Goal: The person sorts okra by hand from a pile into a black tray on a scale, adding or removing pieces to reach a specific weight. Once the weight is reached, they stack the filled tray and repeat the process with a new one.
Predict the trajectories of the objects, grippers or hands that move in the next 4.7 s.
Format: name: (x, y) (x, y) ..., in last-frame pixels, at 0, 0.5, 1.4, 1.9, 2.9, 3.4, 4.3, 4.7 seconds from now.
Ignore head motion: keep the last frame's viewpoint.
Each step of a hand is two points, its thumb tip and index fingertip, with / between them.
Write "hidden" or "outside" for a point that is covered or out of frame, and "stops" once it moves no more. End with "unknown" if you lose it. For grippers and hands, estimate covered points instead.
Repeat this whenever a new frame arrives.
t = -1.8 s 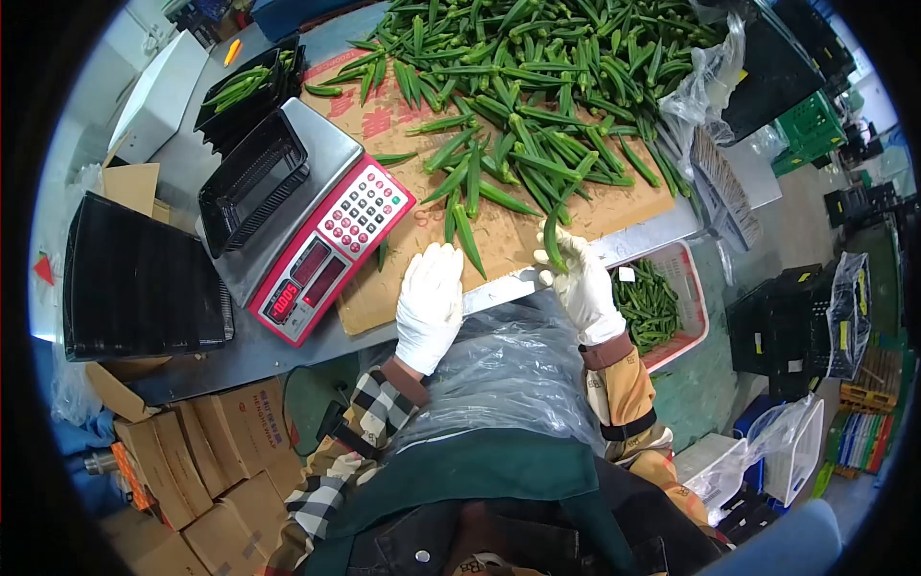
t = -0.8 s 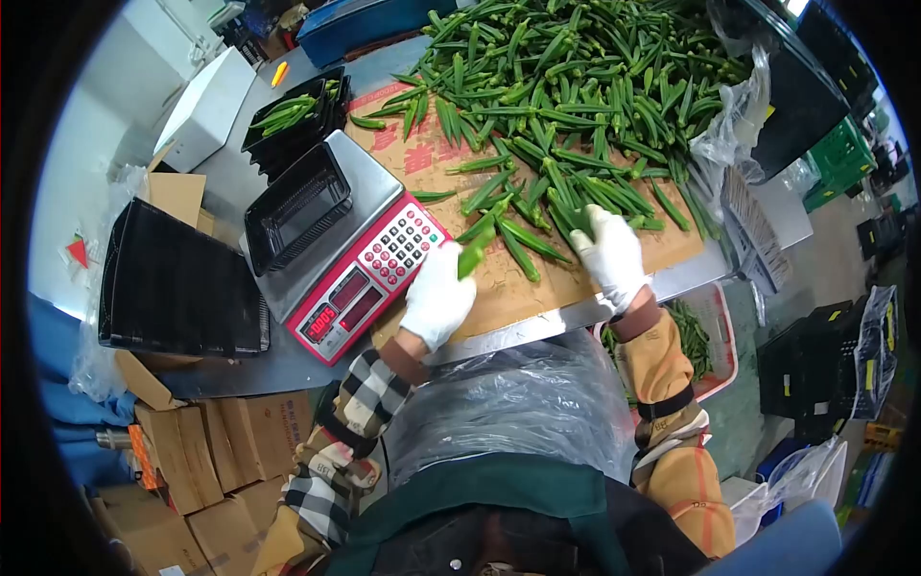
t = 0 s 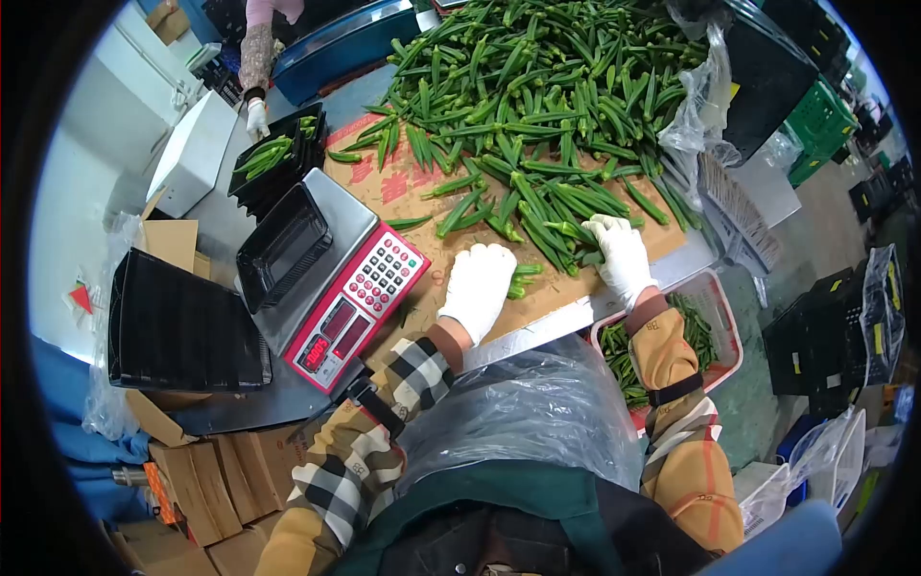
bunch of green okra: (521, 279) (469, 192) (489, 274) (516, 288) (487, 306) (492, 309) (488, 311) (485, 313)
left hand: (499, 273)/(509, 256) (466, 215)/(455, 195) (501, 274)/(516, 262) (509, 301)/(522, 283) (476, 322)/(482, 306) (476, 322)/(481, 310) (474, 320)/(478, 313) (474, 317)/(475, 321)
right hand: (601, 251)/(587, 227) (564, 238)/(578, 223) (635, 262)/(642, 235) (523, 307)/(517, 309) (485, 325)/(487, 324) (488, 322)/(495, 321) (488, 326)/(494, 321) (487, 328)/(490, 313)

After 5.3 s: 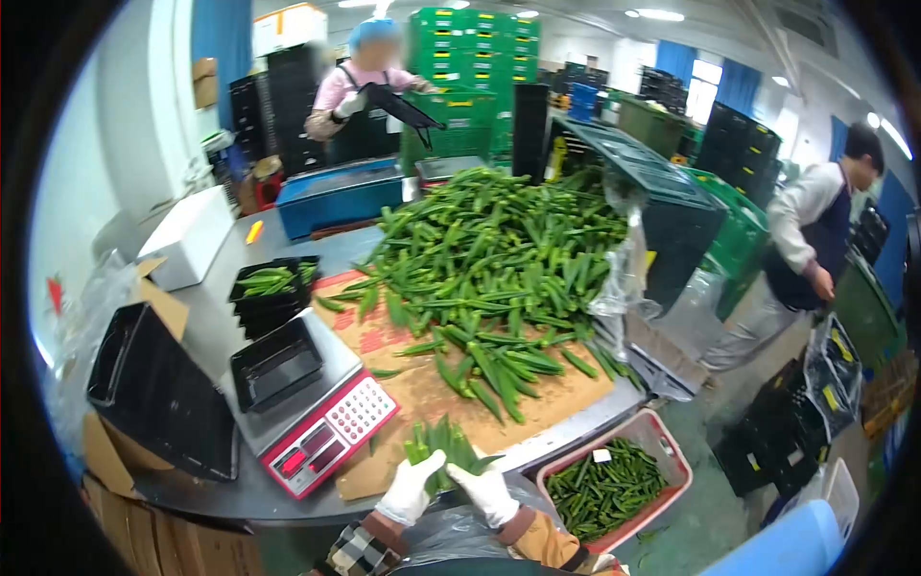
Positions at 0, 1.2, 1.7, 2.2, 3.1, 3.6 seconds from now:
bunch of green okra: (442, 451) (430, 462) (393, 441) (269, 366) stops
green okra pod: hidden hidden hidden hidden (485, 381) (271, 344)
left hand: (439, 456)/(445, 444) (417, 464)/(429, 450) (390, 442)/(395, 427) (266, 319)/(282, 330) (411, 490)/(407, 469) (411, 486)/(407, 469)
right hand: (446, 469)/(450, 446) (453, 461)/(447, 446) (397, 443)/(388, 441) (272, 336)/(276, 331) (489, 398)/(494, 376) (302, 343)/(289, 309)

